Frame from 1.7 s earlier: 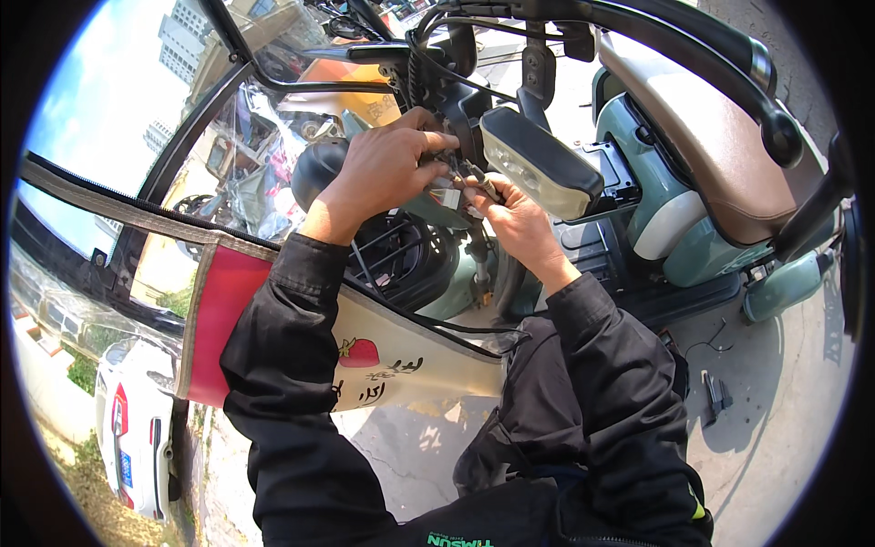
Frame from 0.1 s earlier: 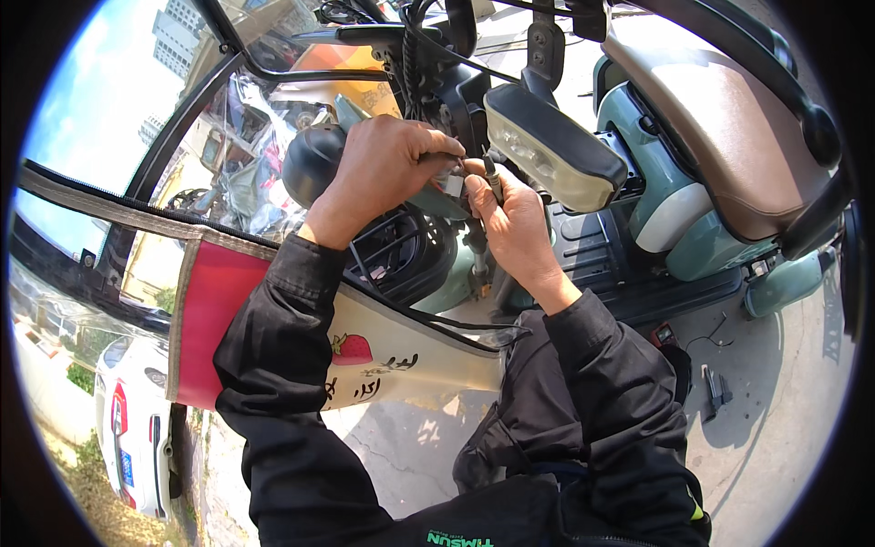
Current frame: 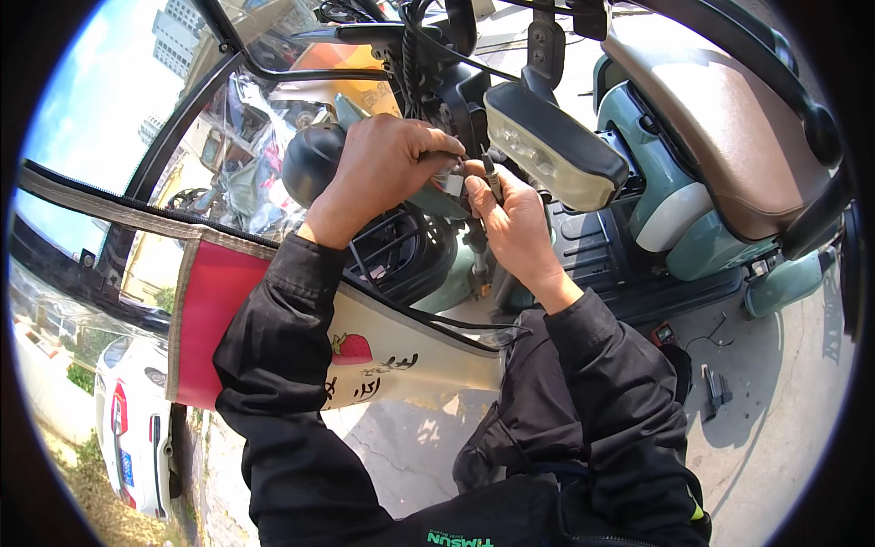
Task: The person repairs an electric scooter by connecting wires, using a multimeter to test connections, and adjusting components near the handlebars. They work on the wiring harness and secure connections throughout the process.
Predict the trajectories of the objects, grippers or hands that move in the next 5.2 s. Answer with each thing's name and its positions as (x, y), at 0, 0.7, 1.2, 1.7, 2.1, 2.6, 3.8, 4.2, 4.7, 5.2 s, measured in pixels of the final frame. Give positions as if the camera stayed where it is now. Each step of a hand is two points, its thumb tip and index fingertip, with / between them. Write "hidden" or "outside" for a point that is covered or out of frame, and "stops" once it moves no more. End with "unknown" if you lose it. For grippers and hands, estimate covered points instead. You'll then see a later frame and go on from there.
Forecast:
black multimeter probe with lead: (494, 181) (495, 189) (480, 173) (472, 172) (460, 172) (464, 172) hidden hidden hidden (478, 208)
left hand: (447, 160)/(451, 151) (449, 161)/(454, 150) (446, 162)/(455, 150) (446, 163)/(459, 154) (421, 161)/(441, 145) (425, 166)/(453, 156) (440, 156)/(441, 155) (444, 158)/(445, 154) (446, 164)/(447, 159) (437, 168)/(438, 164)
right hand: (470, 185)/(463, 180) (507, 176)/(521, 164) (477, 188)/(489, 169) (484, 186)/(489, 166) (462, 189)/(467, 191) (473, 197)/(480, 178) (492, 187)/(493, 171) (497, 198)/(498, 185) (492, 190)/(498, 192) (468, 180)/(467, 193)

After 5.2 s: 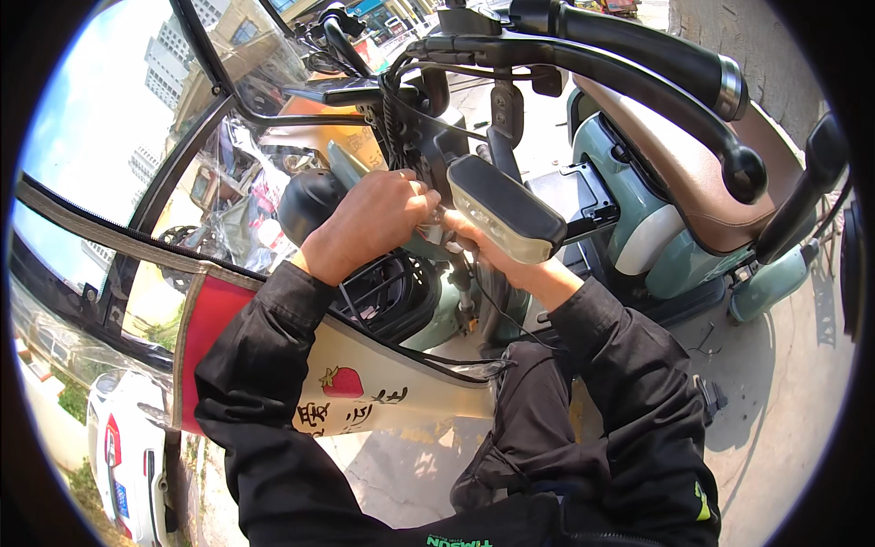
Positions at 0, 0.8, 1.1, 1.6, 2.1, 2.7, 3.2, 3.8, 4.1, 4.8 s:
left hand: (418, 214)/(419, 210) (409, 232)/(419, 203) (558, 361)/(566, 345) (767, 228)/(733, 165) unknown
right hand: (448, 224)/(447, 236) (668, 389)/(664, 384) (741, 339)/(737, 342) (678, 388)/(671, 389) outside unknown

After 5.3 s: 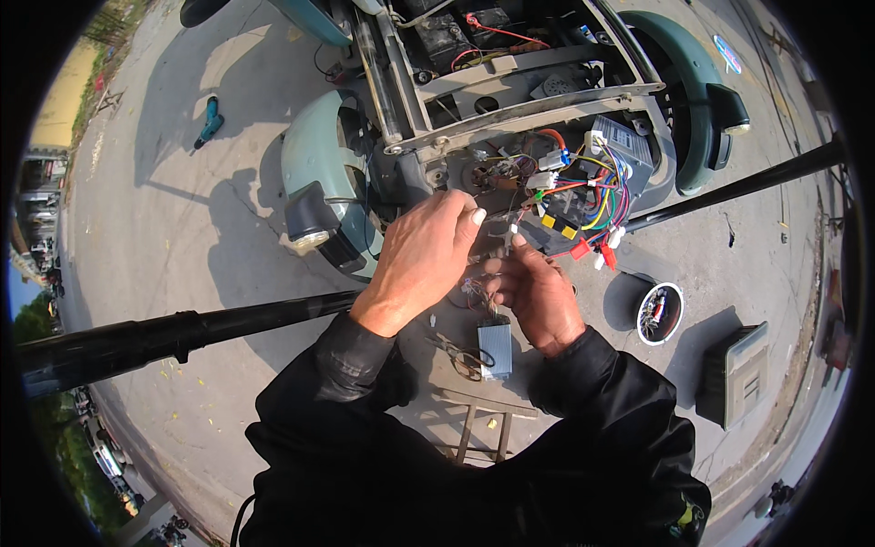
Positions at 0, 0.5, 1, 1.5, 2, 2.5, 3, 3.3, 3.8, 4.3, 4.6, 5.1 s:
small white connector on thin wires: (515, 238) (519, 219) (518, 207) (517, 196) (513, 199) (514, 203) (515, 196) (516, 195) (519, 196) (521, 194) (523, 196) (532, 182)
left hand: (473, 215)/(466, 210) (494, 192)/(499, 208) (523, 187)/(521, 196) (458, 160)/(469, 193) (475, 186)/(470, 205) (472, 212)/(473, 198) (479, 224)/(485, 210) (487, 222)/(483, 216) (493, 220)/(484, 218) (492, 218)/(483, 221) (494, 220)/(489, 222) (504, 205)/(499, 209)
right hand: (520, 236)/(501, 251) (520, 221)/(506, 231) (543, 206)/(515, 203) (531, 185)/(519, 186) (525, 191)/(508, 181) (524, 198)/(511, 185) (526, 194)/(512, 178) (527, 195)/(516, 174) (527, 200)/(518, 175) (526, 200)/(516, 176) (526, 204)/(515, 179) (542, 189)/(519, 169)

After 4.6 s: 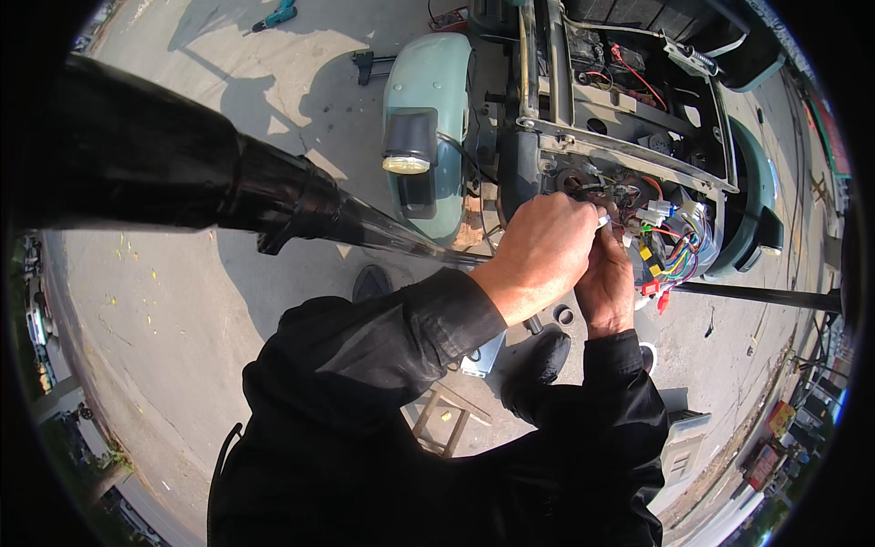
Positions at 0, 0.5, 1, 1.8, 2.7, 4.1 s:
left hand: (588, 231)/(578, 230) (592, 220)/(583, 222) (623, 225)/(612, 221) (619, 224)/(624, 228) (625, 234)/(630, 231) (628, 250)/(625, 249)
right hand: (604, 228)/(601, 202) (614, 221)/(601, 195) (630, 227)/(611, 212) (628, 233)/(613, 223) (633, 239)/(612, 222) (635, 239)/(614, 224)

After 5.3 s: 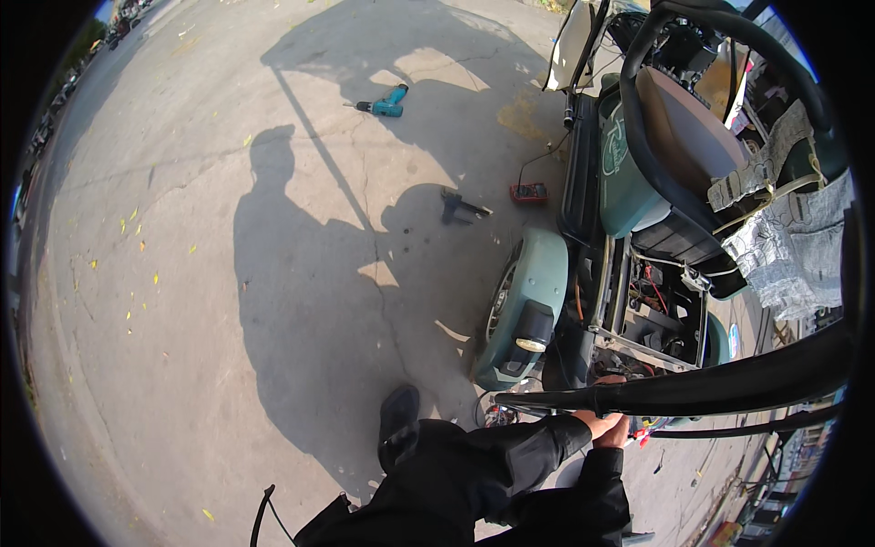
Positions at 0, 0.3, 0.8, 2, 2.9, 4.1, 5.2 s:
left hand: (627, 412)/(618, 407) (630, 412)/(619, 403) (627, 409)/(615, 398) (626, 397)/(618, 387) (571, 408)/(571, 404) (617, 389)/(605, 390) (592, 410)/(589, 401)
right hand: (626, 403)/(611, 393) (624, 396)/(610, 385) (620, 395)/(606, 383) (618, 402)/(606, 386) (604, 390)/(599, 385) (601, 403)/(584, 402) (427, 470)/(433, 464)

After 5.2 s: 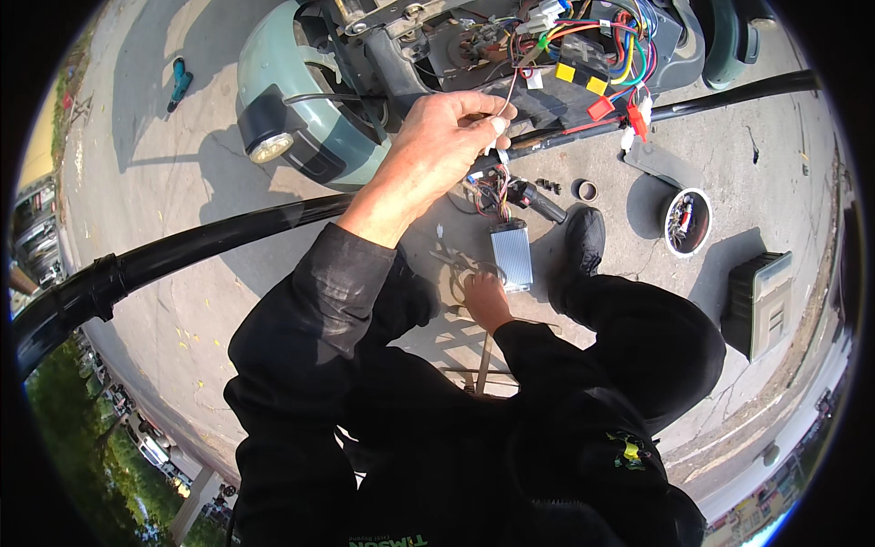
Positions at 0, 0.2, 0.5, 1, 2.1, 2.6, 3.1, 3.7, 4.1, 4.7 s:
large metal scissors: (457, 273) (456, 270) (453, 279) (649, 309) (831, 294) (645, 322) (550, 138) (550, 132) (543, 124) (493, 58)
small white connector on thin wires: (498, 131) (504, 138) (505, 132) (497, 87) (468, 107) (457, 42) (479, 37) (496, 40) (514, 25) (472, 30)
left hand: (505, 125)/(506, 112) (512, 135)/(509, 111) (508, 133)/(519, 108) (502, 91)/(510, 77) (453, 94)/(478, 91) (466, 64)/(461, 51) (485, 63)/(483, 49) (498, 65)/(493, 47) (510, 53)/(513, 32) (509, 46)/(506, 32)
right hand: (472, 292)/(475, 282) (468, 286)/(471, 274) (450, 289)/(465, 272) (567, 285)/(594, 259) (818, 286)/(800, 214) (584, 253)/(599, 212) (569, 150)/(588, 144) (579, 141)/(591, 128) (578, 130)/(595, 132) (577, 73)/(582, 57)

